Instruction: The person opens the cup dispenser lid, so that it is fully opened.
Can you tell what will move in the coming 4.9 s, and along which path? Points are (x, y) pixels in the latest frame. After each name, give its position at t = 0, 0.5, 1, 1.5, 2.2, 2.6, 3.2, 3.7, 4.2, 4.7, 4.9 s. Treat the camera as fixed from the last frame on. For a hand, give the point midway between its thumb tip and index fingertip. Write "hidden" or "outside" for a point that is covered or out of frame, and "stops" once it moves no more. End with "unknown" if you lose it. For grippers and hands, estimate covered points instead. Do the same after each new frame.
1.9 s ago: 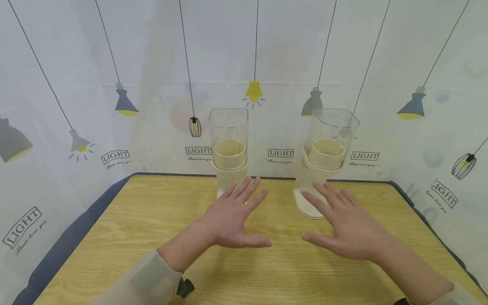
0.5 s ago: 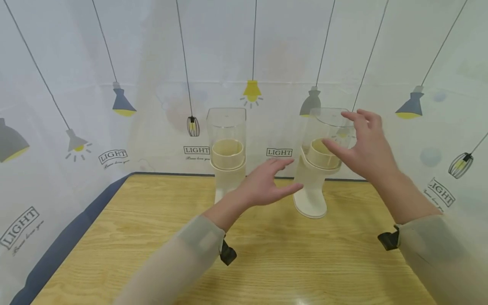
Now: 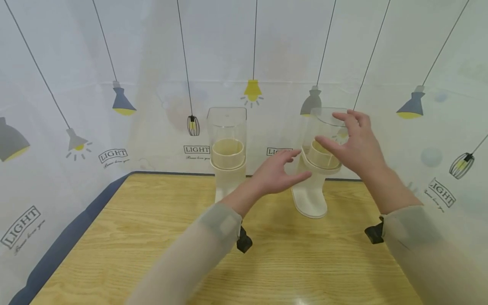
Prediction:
cream cup dispenser stand: (313, 176) (315, 179) (316, 180) (317, 182) (317, 184) stops
left hand: (302, 161) (310, 150) (316, 153) (317, 158) (318, 162) (322, 161) stops
right hand: (323, 129) (327, 132) (330, 133) (332, 134) (333, 136) (333, 135) (333, 133) (332, 130) (333, 129) stops

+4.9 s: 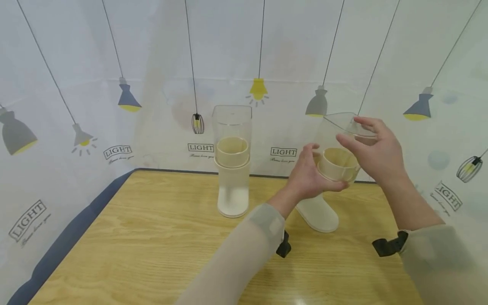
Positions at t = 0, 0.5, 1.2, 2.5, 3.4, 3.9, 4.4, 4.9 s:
clear plastic dispenser lid: (343, 142) (344, 142) (345, 139) (402, 129) (422, 165) (402, 193) (393, 196) (390, 187)
right hand: (341, 128) (341, 128) (340, 128) (395, 115) (423, 145) (406, 171) (398, 177) (392, 172)

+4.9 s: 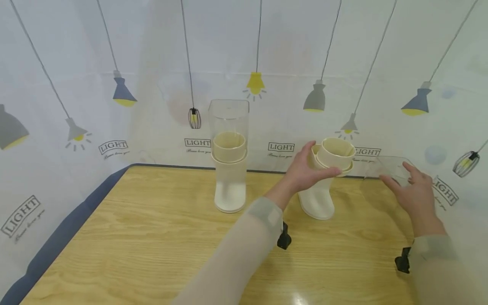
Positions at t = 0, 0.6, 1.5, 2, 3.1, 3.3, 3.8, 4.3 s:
left hand: (323, 154) (324, 153) (324, 153) (313, 158) (271, 185) (259, 186) (220, 165) (212, 144)
right hand: (389, 168) (387, 167) (387, 166) (398, 165) (343, 184) (325, 186) (283, 167) (245, 136)

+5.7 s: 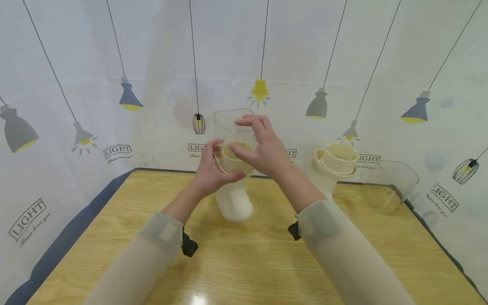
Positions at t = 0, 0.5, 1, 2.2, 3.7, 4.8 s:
clear plastic dispenser lid: (234, 139) (237, 141) (240, 141) (239, 140) (244, 137) (273, 125)
right hand: (236, 136) (241, 139) (241, 136) (241, 129) (247, 125) (284, 117)

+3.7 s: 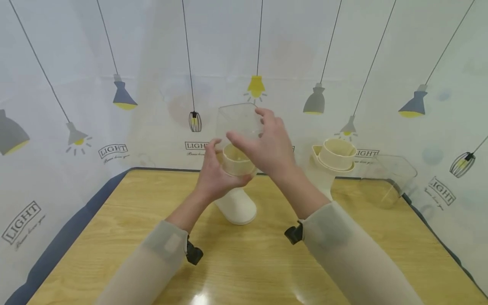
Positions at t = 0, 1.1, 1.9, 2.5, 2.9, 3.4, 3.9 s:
clear plastic dispenser lid: (240, 135) (269, 123) (333, 125) (413, 148) (423, 182) (414, 208) (411, 213)
right hand: (243, 123) (280, 114) (338, 114) (418, 131) (431, 166) (423, 191) (417, 196)

